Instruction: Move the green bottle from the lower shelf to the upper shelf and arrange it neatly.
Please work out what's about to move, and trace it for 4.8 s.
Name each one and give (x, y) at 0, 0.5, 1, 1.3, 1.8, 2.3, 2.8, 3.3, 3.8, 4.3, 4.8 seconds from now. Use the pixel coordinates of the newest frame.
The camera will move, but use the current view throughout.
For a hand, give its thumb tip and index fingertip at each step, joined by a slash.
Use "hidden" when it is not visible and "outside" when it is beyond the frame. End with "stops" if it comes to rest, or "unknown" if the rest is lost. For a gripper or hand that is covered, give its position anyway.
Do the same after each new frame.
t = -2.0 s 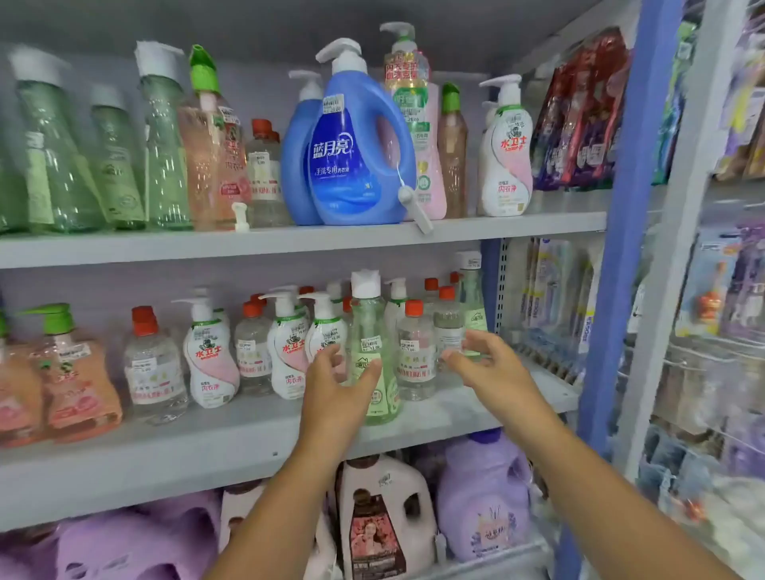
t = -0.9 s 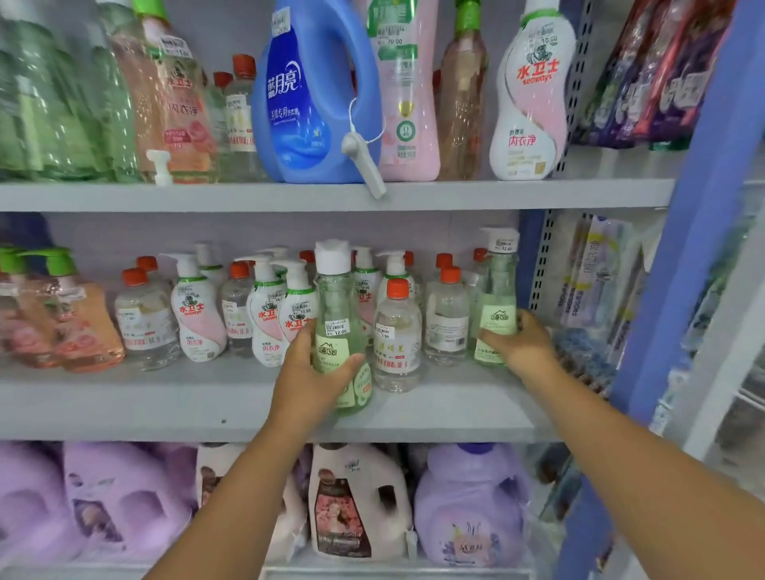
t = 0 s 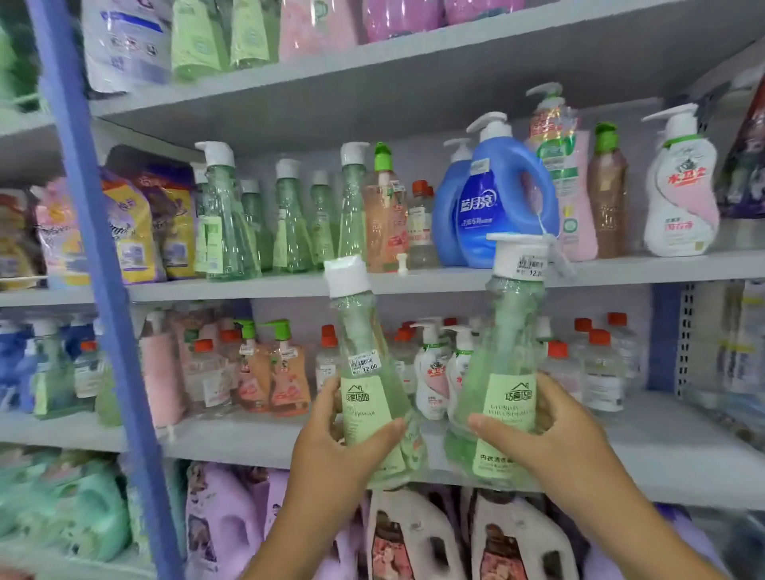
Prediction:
green pump bottle: (372, 383) (303, 194) (349, 210) (358, 212) (376, 211) stops
green pump bottle: (504, 373) (403, 175) (441, 203) stops
green pump bottle: (225, 221) (225, 221) (225, 221) (225, 221) (225, 221) (173, 226) (160, 228) (157, 227) (150, 224) (159, 227) (167, 228)
green pump bottle: (290, 224) (290, 224) (290, 224) (290, 224) (290, 224) (290, 224) (276, 228) (245, 229) (241, 235) (241, 235) (250, 228)
green pump bottle: hidden (202, 227) (202, 227) (202, 227) (202, 227) (202, 227) (202, 227) (202, 227) (213, 231) (221, 233) (219, 229)
left hand: (402, 428)/(360, 374) (322, 228)/(288, 190) (367, 233)/(339, 205) (377, 233)/(346, 205) (269, 196)/(243, 176) (201, 240)/(188, 228) (183, 238)/(164, 232) (181, 240)/(158, 236) (178, 242)/(139, 226) (180, 252)/(165, 232) (188, 250)/(174, 229)
right hand: (474, 426)/(491, 386) (374, 220)/(403, 194) (415, 227)/(439, 220) (411, 232)/(442, 211) (350, 197)/(365, 169) (268, 210)/(274, 206) (262, 243)/(296, 216) (240, 236)/(261, 206) (195, 214)/(224, 208) (204, 223)/(225, 219) (245, 245)/(275, 239)

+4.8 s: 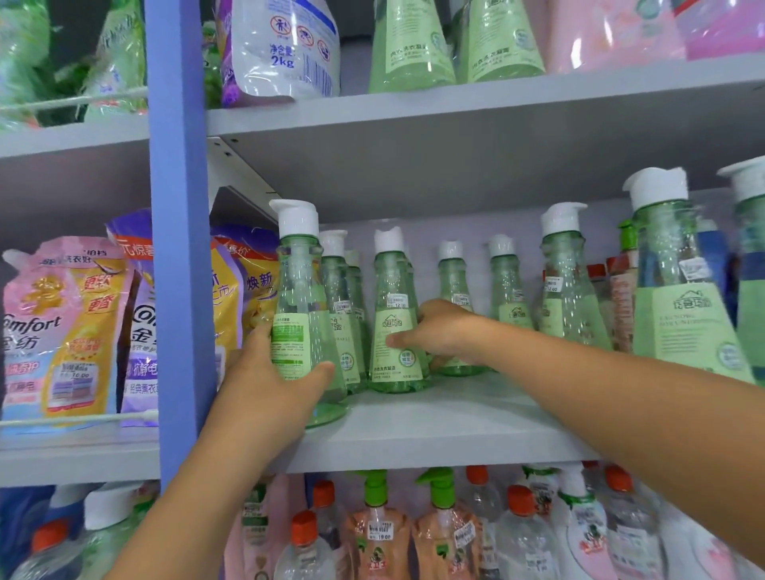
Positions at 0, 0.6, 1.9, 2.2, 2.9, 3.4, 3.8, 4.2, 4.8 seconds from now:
green pump bottle: (681, 299) (681, 299) (687, 305) (694, 300) (714, 299) (720, 300) (742, 298) (743, 300) (602, 257)
green pump bottle: (753, 287) (753, 287) (753, 287) (753, 287) (753, 287) (753, 287) (753, 287) outside (720, 243)
green pump bottle: (305, 323) (394, 317) (537, 311) (545, 303) (547, 309) (531, 311) (528, 299) stops
green pump bottle: (570, 293) (569, 305) (459, 305) stops
left hand: (331, 360)/(297, 323) (422, 356)/(372, 313) (570, 364)/(504, 304) (586, 355)/(516, 311) (584, 317)/(525, 304) (568, 346)/(528, 339) (597, 281)/(554, 287) (751, 348)/(667, 311) (595, 317)/(508, 296)
right hand: (382, 344)/(405, 332) (522, 311)/(563, 295) (654, 328)/(669, 304) (658, 327)/(668, 298) (663, 325)/(672, 308) (663, 326)/(670, 305) (668, 316)/(670, 305) outside (687, 282)/(709, 271)

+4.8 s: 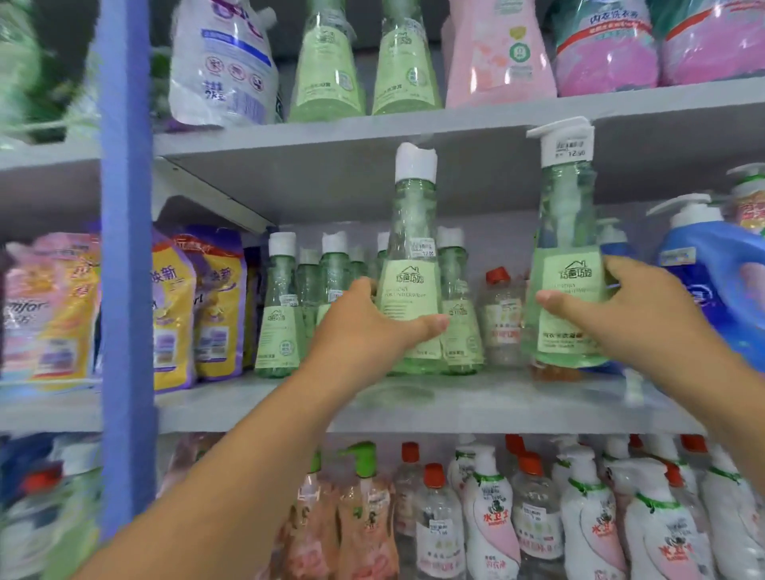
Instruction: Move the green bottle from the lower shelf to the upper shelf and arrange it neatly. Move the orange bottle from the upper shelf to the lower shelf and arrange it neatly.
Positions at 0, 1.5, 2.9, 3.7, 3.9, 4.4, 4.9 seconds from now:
green pump bottle: (412, 269) (261, 311) stops
green pump bottle: (567, 257) (316, 313) stops
orange bottle with green pump: hidden (488, 317) (509, 323) (556, 320) (571, 319) (597, 319) (603, 319)
large blue pump bottle: (715, 287) (715, 287) (722, 309) (583, 309) (589, 305) stops
large pink pump bottle: outside outside outside outside outside (717, 292) (701, 290)
left hand: (452, 316)/(398, 297) (276, 343)/(241, 339) (524, 319)/(496, 304) (588, 322)/(545, 303) (609, 324)/(553, 303) (614, 325)/(578, 316) (631, 340)/(571, 315)
right hand: (536, 290)/(558, 281) (282, 328)/(313, 323) (716, 240)/(724, 213) (621, 315)/(624, 297) outside (707, 308)/(721, 297) outside

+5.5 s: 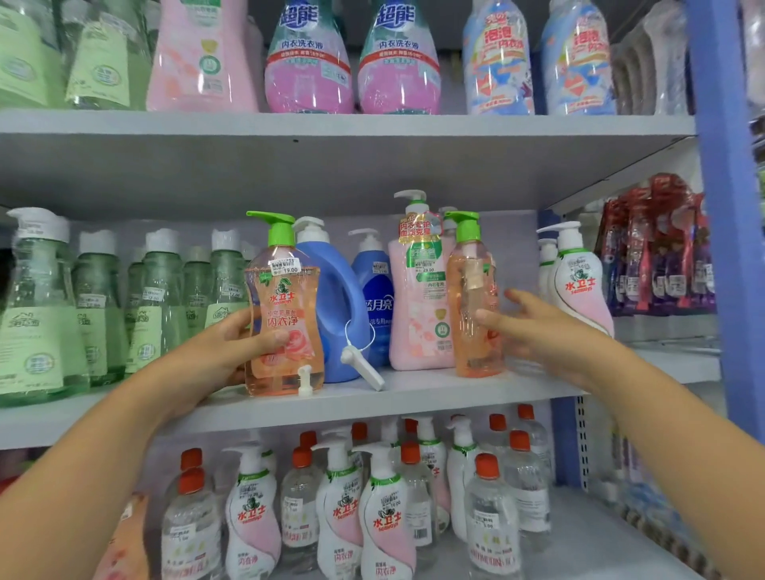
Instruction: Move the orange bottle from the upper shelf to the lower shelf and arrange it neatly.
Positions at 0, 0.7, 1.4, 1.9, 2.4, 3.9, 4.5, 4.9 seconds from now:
orange bottle with green pump: (283, 319) (188, 323) outside outside outside outside outside outside
orange bottle with green pump: (475, 307) (380, 316) outside outside outside outside outside hidden
left hand: (292, 340)/(291, 312) (198, 350)/(206, 325) outside outside outside outside outside (56, 498)/(36, 462)
right hand: (471, 314)/(490, 295) (380, 344)/(387, 322) outside outside outside/(82, 573) (92, 479)/(131, 459) outside/(69, 579) (110, 506)/(149, 462)

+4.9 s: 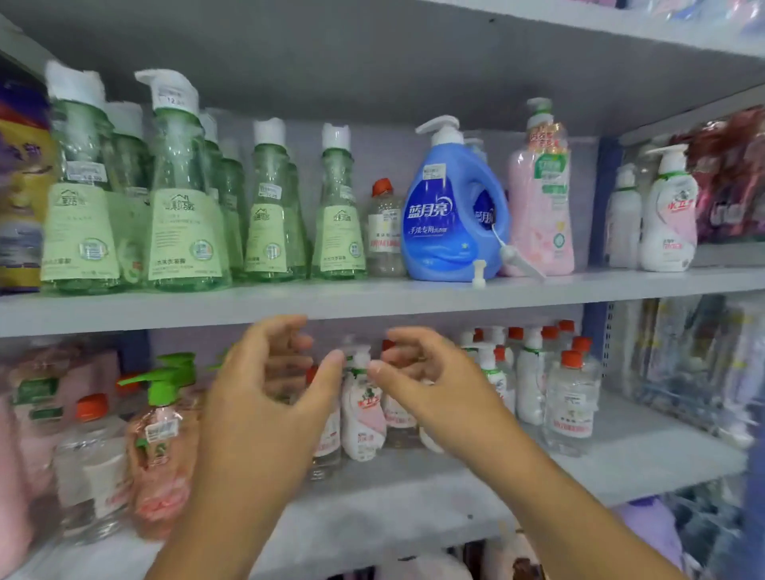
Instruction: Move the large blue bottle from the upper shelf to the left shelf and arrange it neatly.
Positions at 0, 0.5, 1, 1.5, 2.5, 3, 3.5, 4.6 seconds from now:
large blue pump bottle: (452, 209) (451, 215) (413, 215) (381, 215) (379, 214) (394, 156) (102, 368) hidden
large blue pump bottle: (484, 206) (484, 206) (484, 206) (478, 220) (493, 216) (573, 156) (478, 280) hidden
large pink pump bottle: (541, 201) (553, 205) (577, 207) (591, 196) (591, 196) (591, 196) (591, 196) hidden
left hand: (341, 355)/(315, 325) (475, 210)/(425, 181) (450, 207)/(368, 180) (418, 209)/(328, 178) (395, 223)/(359, 203) (410, 155)/(363, 137) (113, 492)/outside unknown
right hand: (365, 367)/(379, 335) (540, 211)/(570, 189) (543, 227)/(570, 211) (456, 212)/(478, 210) (510, 235)/(499, 227) (587, 176)/(624, 175) (566, 367)/(518, 288) unknown

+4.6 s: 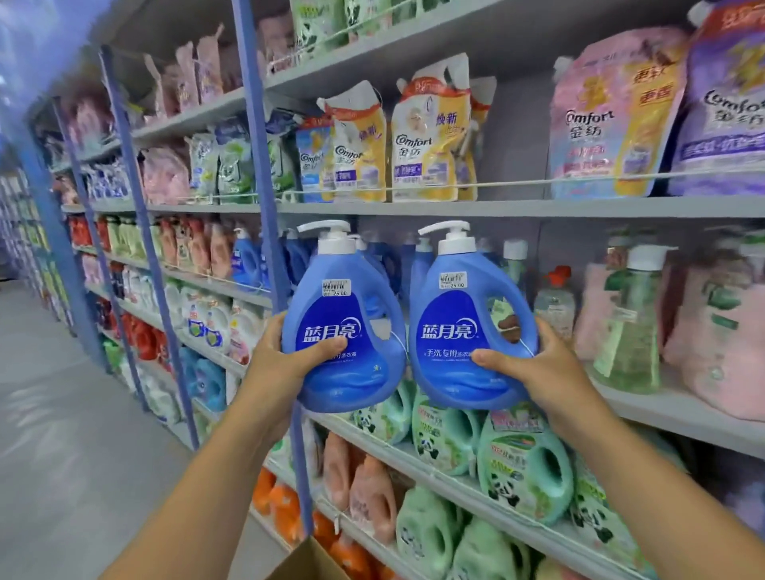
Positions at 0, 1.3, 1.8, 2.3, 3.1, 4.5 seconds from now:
large blue pump bottle: (343, 329) (406, 294) stops
large blue pump bottle: (470, 329) (472, 306) stops
large blue pump bottle: hidden (351, 279) (354, 282) (372, 284) (391, 286) (391, 286)
large blue pump bottle: hidden (316, 266) (316, 266) (307, 257) (309, 262) (355, 266)
large blue pump bottle: hidden (357, 256) (357, 256) (357, 256) (371, 269) hidden
left hand: (346, 343)/(316, 314) (396, 306)/(390, 292) (349, 281)/(343, 275) (322, 265)/(310, 252) (316, 267)/(304, 256) (350, 277)/(347, 265)
right hand: (474, 353)/(497, 327) (445, 320)/(478, 319) (383, 299)/(389, 281) (357, 269)/(383, 240) (354, 261)/(385, 258) (355, 279)/(378, 264)

